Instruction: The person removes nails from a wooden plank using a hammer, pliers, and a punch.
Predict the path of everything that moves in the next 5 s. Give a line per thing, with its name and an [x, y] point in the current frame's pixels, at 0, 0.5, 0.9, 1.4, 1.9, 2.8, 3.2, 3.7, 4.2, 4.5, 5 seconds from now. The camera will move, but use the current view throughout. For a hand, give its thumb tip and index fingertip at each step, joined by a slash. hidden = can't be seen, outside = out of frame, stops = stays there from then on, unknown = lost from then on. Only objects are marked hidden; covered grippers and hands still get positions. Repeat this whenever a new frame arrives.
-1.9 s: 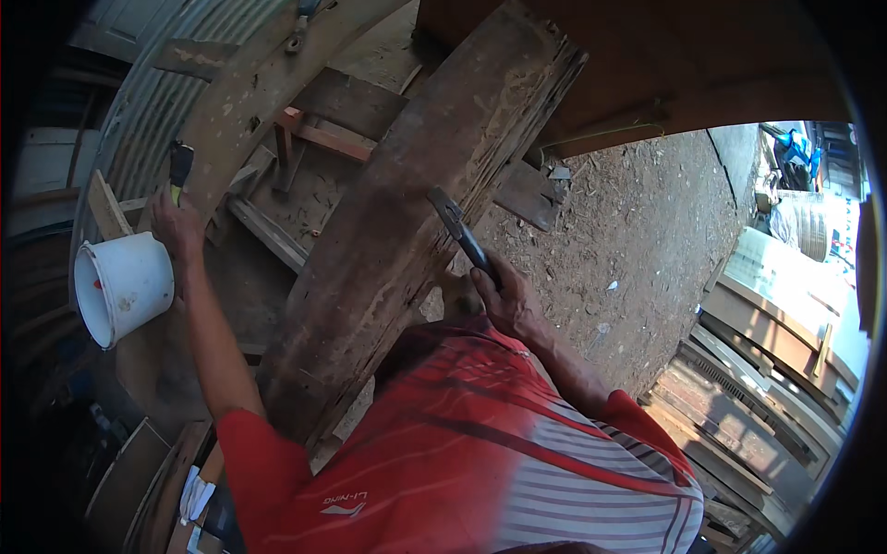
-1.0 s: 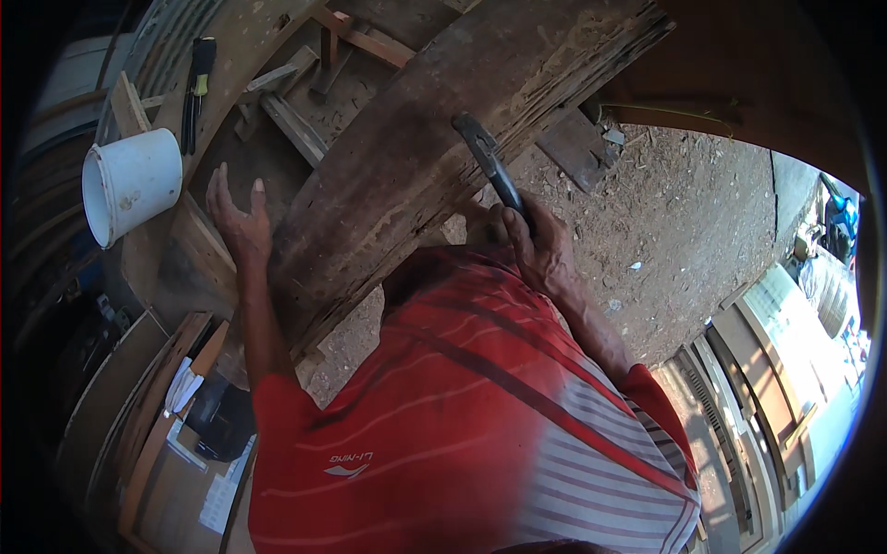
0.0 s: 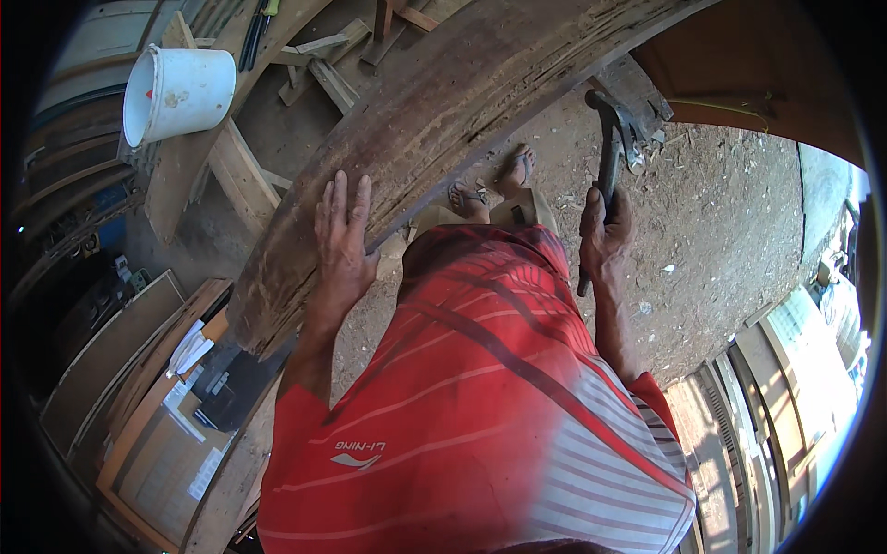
long dark wooden plank: [423, 111] [348, 87] [423, 138] [423, 108] [433, 133] [455, 147] [487, 94] stops
claw hammer with black grip: [610, 159] [547, 176] [543, 200] [527, 154] [546, 131] [532, 81] [535, 83] [572, 78] [597, 60] [611, 50] [635, 53]
left hand: [370, 238]/[367, 179] [290, 190]/[278, 144] [331, 256]/[309, 205] [323, 119]/[318, 126] [333, 139]/[325, 145] [333, 139]/[324, 151] [422, 35]/[403, 17] [485, 7]/outside outside/[441, 4] [472, 11]/[461, 10] outside
right hand: [592, 192]/[594, 195] [545, 209]/[557, 197] [535, 234]/[547, 222] [525, 190]/[536, 180] [546, 157]/[553, 157] [538, 102]/[551, 111] [539, 106]/[552, 125] [573, 106]/[578, 128] [602, 90]/[605, 95] [619, 79]/[620, 85] [640, 83]/[643, 94]

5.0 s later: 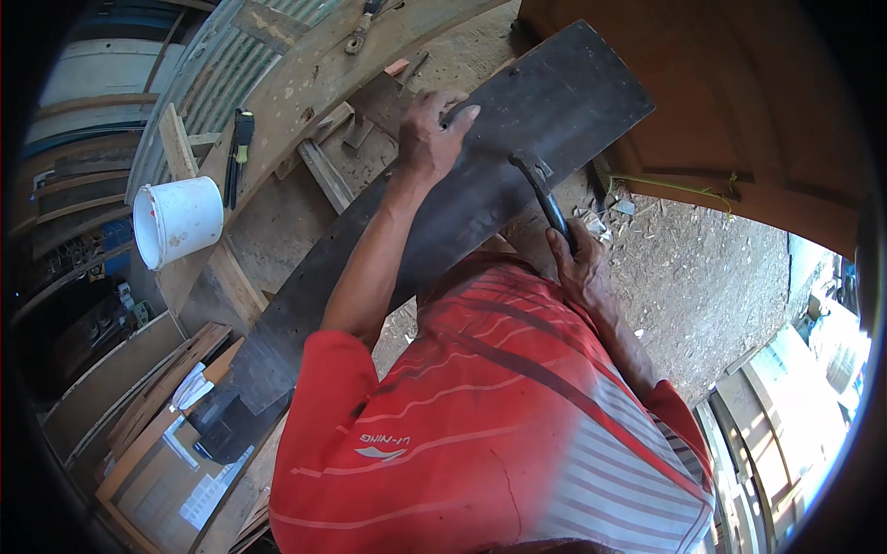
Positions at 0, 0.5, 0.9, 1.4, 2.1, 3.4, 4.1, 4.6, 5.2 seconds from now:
claw hammer with black grip: [547, 205] [568, 206] [571, 202] [573, 203] [575, 205] [352, 114] stops
black pincer pliers: [231, 169] [231, 169] [231, 169] [231, 169] [231, 169] [242, 159] [521, 250] [641, 184] [580, 81]
left hand: [475, 110]/[459, 99] [509, 75]/[502, 68] [513, 77]/[506, 69] [505, 58]/[489, 68] [313, 100]/[307, 98] [251, 181]/[230, 177] [507, 299]/[502, 273] [524, 202]/[491, 159] [569, 56]/[550, 53]
right hand: [551, 234]/[560, 236] [573, 235]/[579, 235] [574, 229]/[580, 227] [575, 229]/[580, 231] [578, 233]/[584, 232] [398, 221]/[387, 196] [523, 257]/[490, 227] [626, 173]/[622, 149] [582, 78]/[563, 65]

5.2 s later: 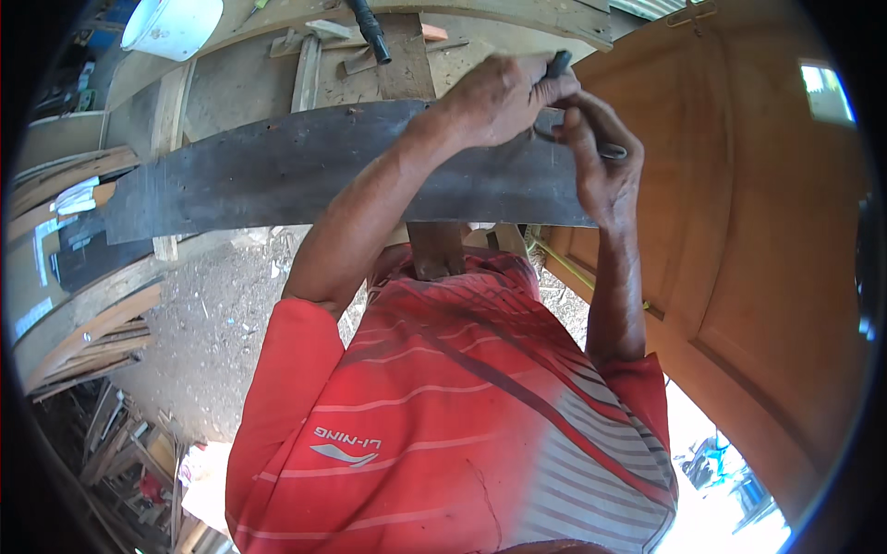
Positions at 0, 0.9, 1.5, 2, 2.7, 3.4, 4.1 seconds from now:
long dark wooden plank: [353, 155] [353, 155] [345, 163] [363, 159] [327, 182] [273, 172] [276, 177]
black pincer pliers: [568, 114] [572, 84] [561, 95] [602, 137] [494, 115] [321, 91] [313, 82]
left hand: [575, 89]/[562, 82] [570, 64]/[562, 48] [501, 105]/[486, 101] [509, 127]/[507, 108] [332, 93]/[318, 77] [334, 100]/[334, 90] [356, 111]/[356, 93]
right hand: [571, 113]/[564, 95] [577, 60]/[591, 30] [631, 65]/[593, 68] [701, 146]/[664, 124] [602, 68]/[540, 44] [347, 36]/[347, 9] outside/[334, 31]

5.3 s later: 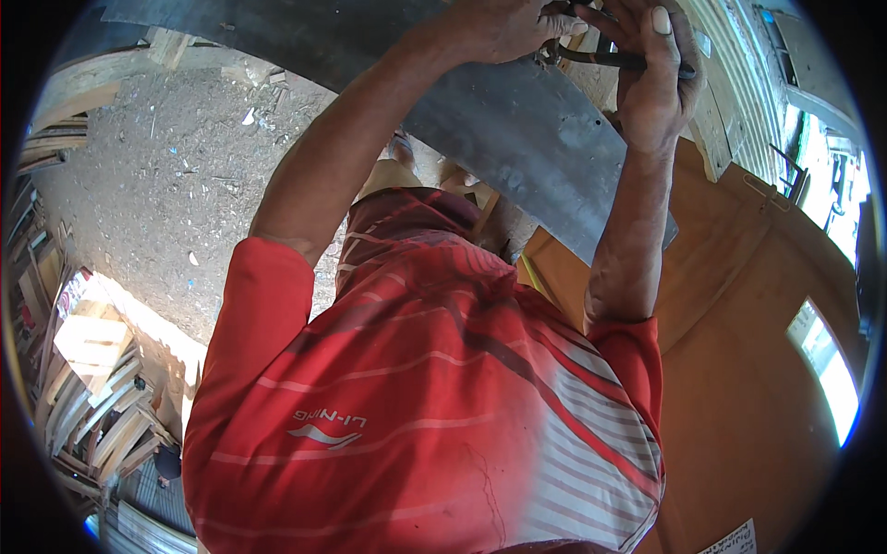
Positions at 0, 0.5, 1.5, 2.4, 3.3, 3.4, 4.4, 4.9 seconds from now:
black pincer pliers: [610, 53] [596, 52] [596, 34] [595, 59] [609, 49] [606, 47] [606, 59] [612, 64]
left hand: [584, 22]/[578, 3] [578, 45]/[575, 30] [590, 32]/[584, 32] [575, 57]/[569, 38] [580, 32]/[584, 20] [583, 30]/[588, 22] [589, 55]/[608, 57] [588, 57]/[606, 49]
right hand: [677, 14]/outside [649, 47]/[625, 5] outside [656, 77]/[593, 18] [665, 20]/outside [658, 31]/outside [639, 28]/[637, 17] [672, 29]/[648, 34]

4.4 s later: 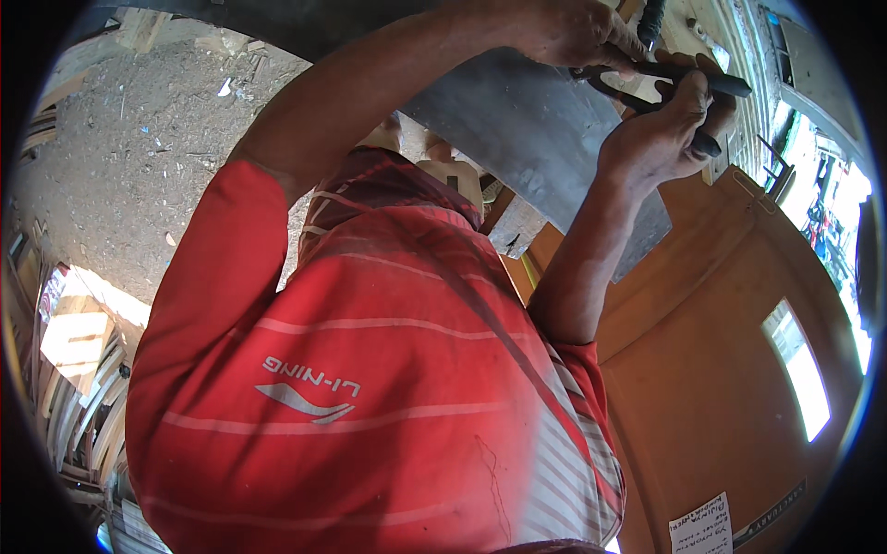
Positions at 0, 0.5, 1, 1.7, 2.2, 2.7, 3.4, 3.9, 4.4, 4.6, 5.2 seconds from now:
long dark wooden plank: [464, 90] [464, 90] [452, 100] [450, 92] [450, 92] [450, 92] [450, 92] [450, 92] [450, 92] [399, 47] [410, 31]
black pincer pliers: [651, 87] [651, 87] [646, 130] [656, 92] [653, 106] [652, 108] [643, 113] [663, 151] [620, 172] [619, 169] [592, 180]
left hand: [631, 74]/[645, 75] [623, 70]/[640, 62] [579, 42]/[571, 30] [653, 62]/[699, 64] [634, 80]/[664, 75] [631, 94]/[651, 96] [605, 109]/[637, 108] [623, 141]/[637, 122] [572, 124]/[624, 93] [496, 39]/outside outside
right hand: [701, 80]/[697, 62] [724, 81]/[699, 76] [722, 173]/[700, 152] [700, 106]/[723, 77] [689, 99]/[715, 85] [680, 91]/[731, 102] [739, 169]/[716, 125] [724, 185]/[708, 152] [701, 264]/[690, 220] [701, 251]/[688, 215] [633, 251]/[628, 240]

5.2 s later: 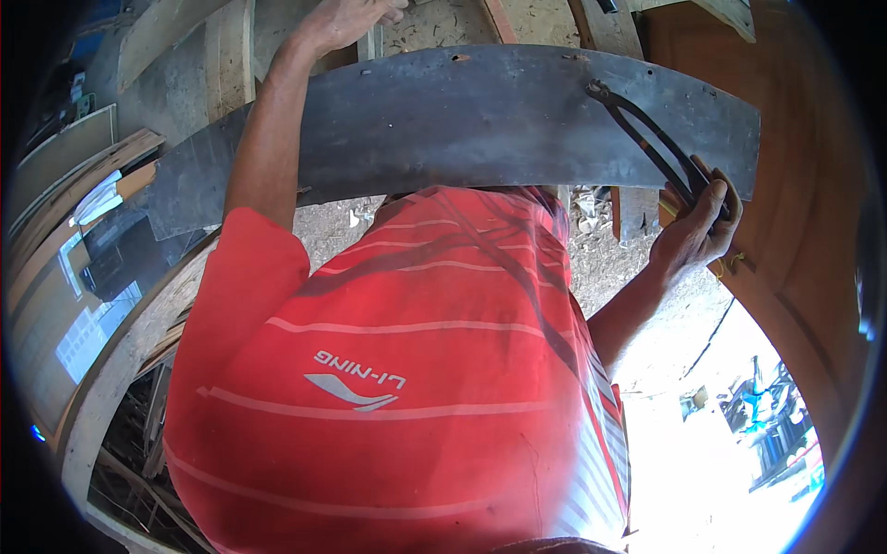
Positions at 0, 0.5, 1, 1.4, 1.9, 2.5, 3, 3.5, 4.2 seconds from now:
long dark wooden plank: [450, 120] [436, 117] [379, 137] [344, 155] [344, 155] [349, 154] [338, 133] [338, 133] [350, 127]
black pincer pliers: [654, 141] [652, 134] [494, 85] [326, 63] [348, 49] [382, 47] [498, 41] [548, 68] [520, 126]
left hand: outside/[393, 7] [370, 74]/[361, 64] [366, 72]/[368, 62] [344, 60]/[352, 39] [367, 53]/[374, 31] [353, 57]/[353, 43] [369, 61]/[367, 46] [403, 83]/[390, 59] [264, 133]/[229, 120]
right hand: [720, 181]/[715, 170] [700, 158]/[714, 150] [522, 52]/[518, 17] [300, 52]/outside [265, 56]/[294, 16] outside outside/[584, 2] [673, 46]/outside [639, 132]/[573, 41]

